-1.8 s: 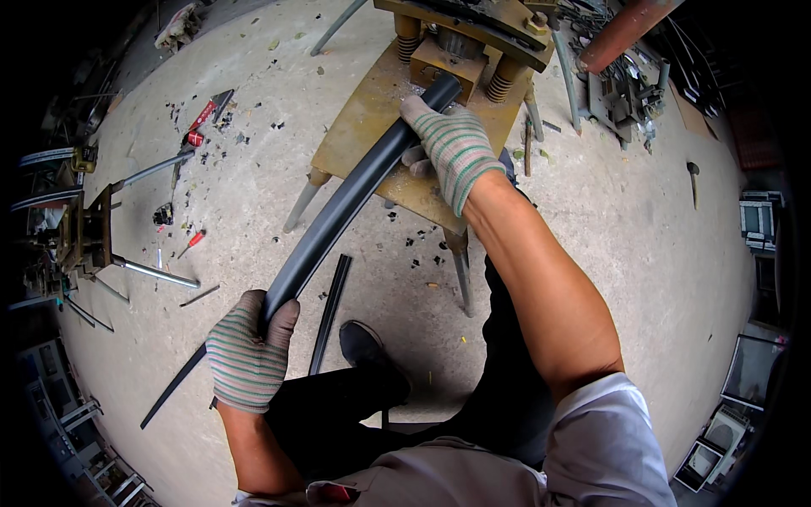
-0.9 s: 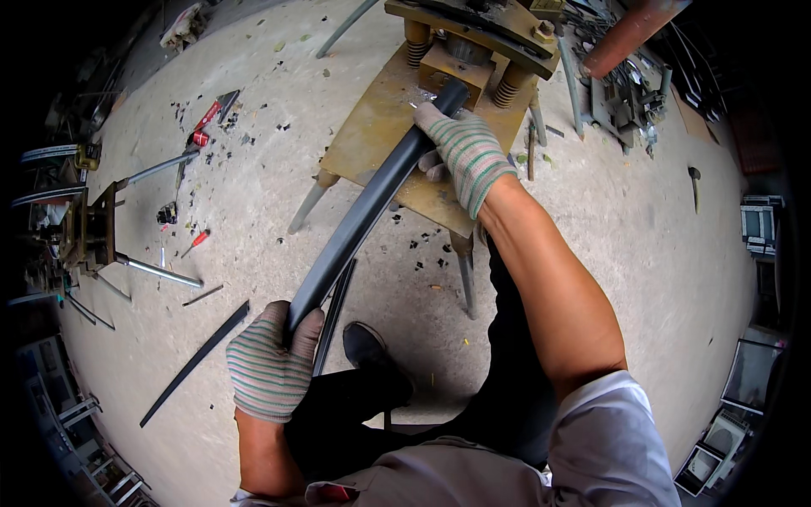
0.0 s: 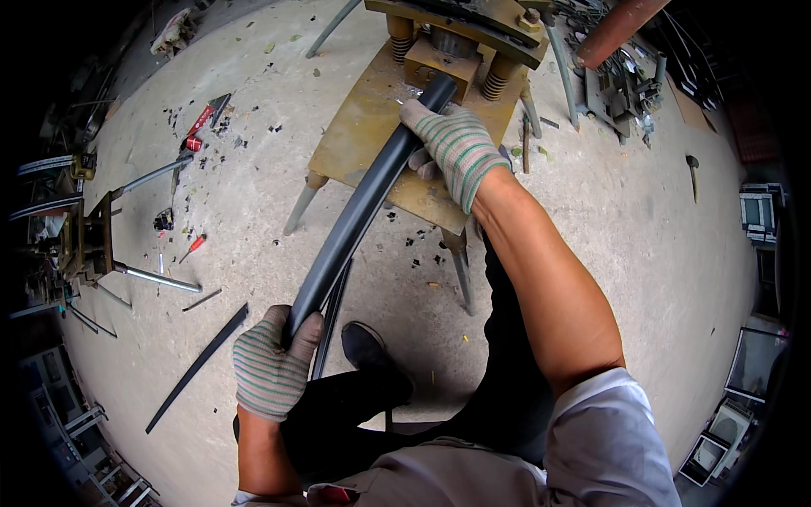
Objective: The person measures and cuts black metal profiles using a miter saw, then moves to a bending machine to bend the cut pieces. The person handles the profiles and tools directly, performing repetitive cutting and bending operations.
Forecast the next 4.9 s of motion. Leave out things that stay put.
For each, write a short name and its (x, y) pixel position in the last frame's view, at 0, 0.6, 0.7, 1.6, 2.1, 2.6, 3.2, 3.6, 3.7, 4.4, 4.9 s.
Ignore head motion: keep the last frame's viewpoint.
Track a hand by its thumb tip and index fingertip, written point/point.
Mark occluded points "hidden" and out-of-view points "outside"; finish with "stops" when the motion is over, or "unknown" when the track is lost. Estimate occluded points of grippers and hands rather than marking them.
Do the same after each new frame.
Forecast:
long black metal profile: (355, 215) (356, 219) (354, 220) (345, 215) (344, 215) (331, 207) (324, 190) (344, 209) (350, 214) (368, 217) (369, 217)
left hand: (317, 318)/(299, 325) (328, 323)/(306, 332) (324, 323)/(302, 332) (306, 316)/(285, 325) (306, 315)/(285, 326) (286, 302)/(268, 312) (266, 279)/(251, 284) (297, 311)/(283, 320) (306, 317)/(292, 328) (332, 326)/(312, 341) (336, 326)/(318, 344)

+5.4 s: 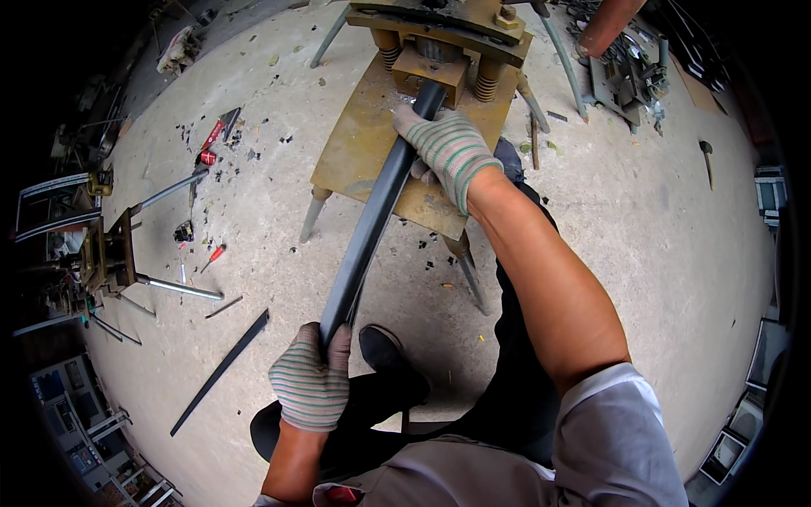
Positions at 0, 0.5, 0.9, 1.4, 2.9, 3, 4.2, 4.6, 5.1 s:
long black metal profile: (370, 224) (365, 224) (367, 223) (356, 225) (354, 221) (354, 221) (338, 220) (329, 202) (342, 214)
left hand: (342, 328)/(325, 341) (335, 323)/(319, 336) (337, 325)/(322, 341) (324, 320)/(311, 331) (319, 317)/(304, 322) (319, 317)/(304, 322) (299, 317)/(283, 329) (278, 300)/(264, 307) (300, 321)/(285, 334)

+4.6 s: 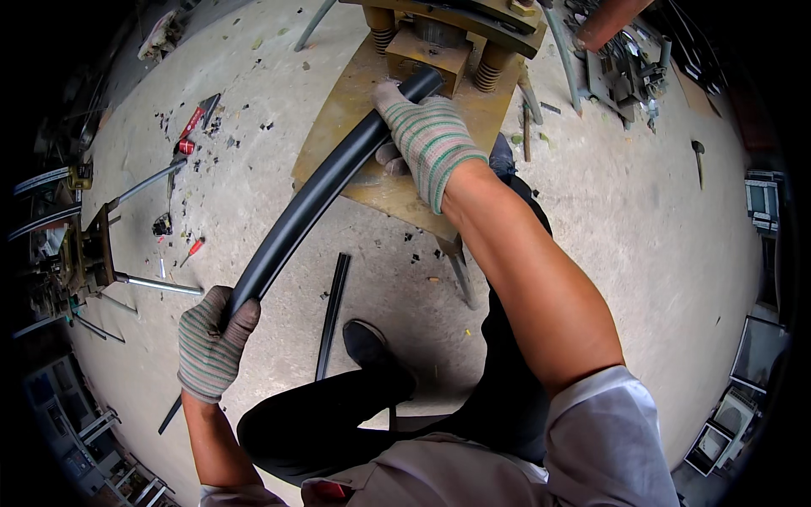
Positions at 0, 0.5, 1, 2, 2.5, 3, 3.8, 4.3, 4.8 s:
long black metal profile: (310, 199) (325, 212) (320, 224) (322, 225) (341, 234) (347, 231) (360, 209) (374, 199) (375, 205)
left hand: (258, 305)/(243, 313) (282, 329)/(267, 343) (273, 354)/(258, 364) (272, 362)/(257, 377) (304, 376)/(288, 388) (314, 362)/(297, 373) (335, 332)/(310, 349) (342, 315)/(317, 317) (348, 308)/(324, 309)
right hand: (379, 85)/(385, 117) (384, 81)/(393, 122) (384, 82)/(391, 124) (388, 87)/(394, 120) (386, 82)/(396, 121) (383, 100)/(403, 131) (477, 93)/(474, 119) unknown

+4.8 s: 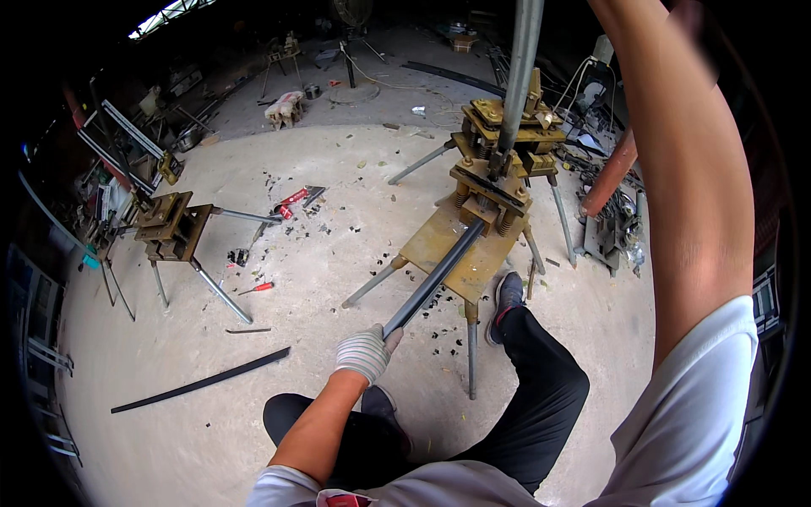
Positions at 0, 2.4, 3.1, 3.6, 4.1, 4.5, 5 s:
long black metal profile: (433, 281) (465, 305) (465, 305) (465, 305) (465, 305) (422, 261) (426, 260)
silver pipe lever of the press: (526, 38) (467, 90) (396, 285) (466, 295) (540, 91) (578, 148) (578, 148)
left hand: (402, 333)/(378, 340) (134, 104)/(149, 112) (263, 402)/(266, 385) (197, 417)/(193, 404) unknown

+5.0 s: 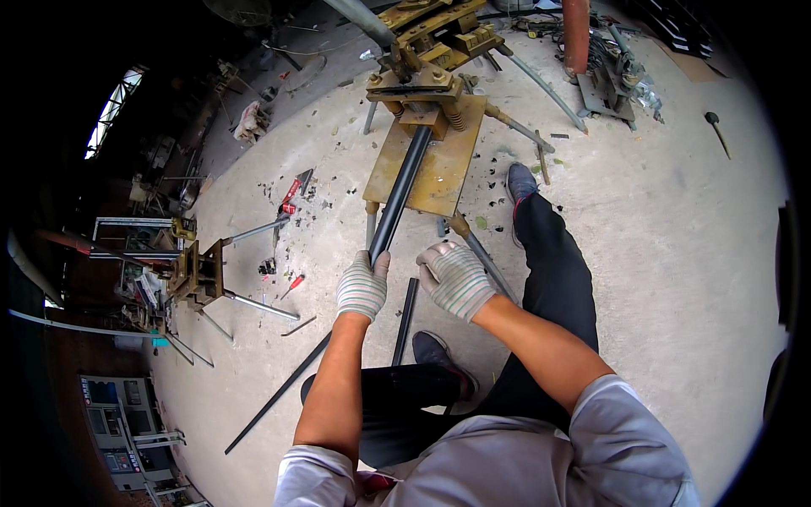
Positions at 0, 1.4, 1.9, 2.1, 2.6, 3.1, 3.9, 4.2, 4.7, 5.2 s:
long black metal profile: (399, 193) (302, 285) (311, 235) (365, 241) (404, 264) (414, 264) (422, 265) (423, 265) (422, 264) (412, 264)
left hand: (385, 254)/(371, 264) (326, 317)/(296, 306) (352, 256)/(352, 251) (382, 279)/(383, 276) (409, 304)/(404, 300) (411, 294)/(407, 289) (419, 294)/(411, 289) (417, 295)/(406, 288) (421, 297)/(409, 291) (412, 294)/(403, 291)
right hand: (425, 269)/(425, 263) (409, 290)/(414, 273) (392, 275)/(396, 238) (388, 233)/(400, 202) (392, 190)/(415, 164) (406, 179)/(425, 162) stops

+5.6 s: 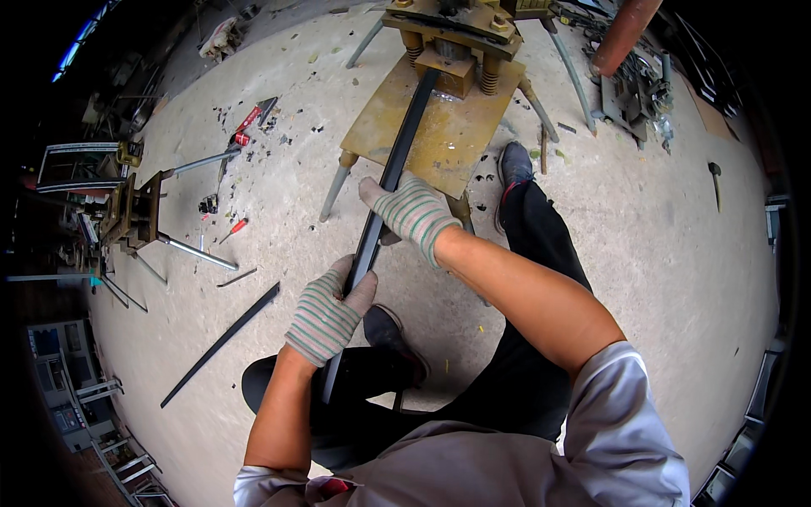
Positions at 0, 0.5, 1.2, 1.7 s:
long black metal profile: (371, 231) (370, 229) (355, 214) (362, 210)
left hand: (370, 278)/(350, 260) (367, 307)/(351, 284) (324, 322)/(308, 304) (319, 317)/(304, 301)
right hand: (364, 181)/(380, 199) (365, 197)/(364, 222) (368, 155)/(369, 176) (406, 94)/(410, 109)

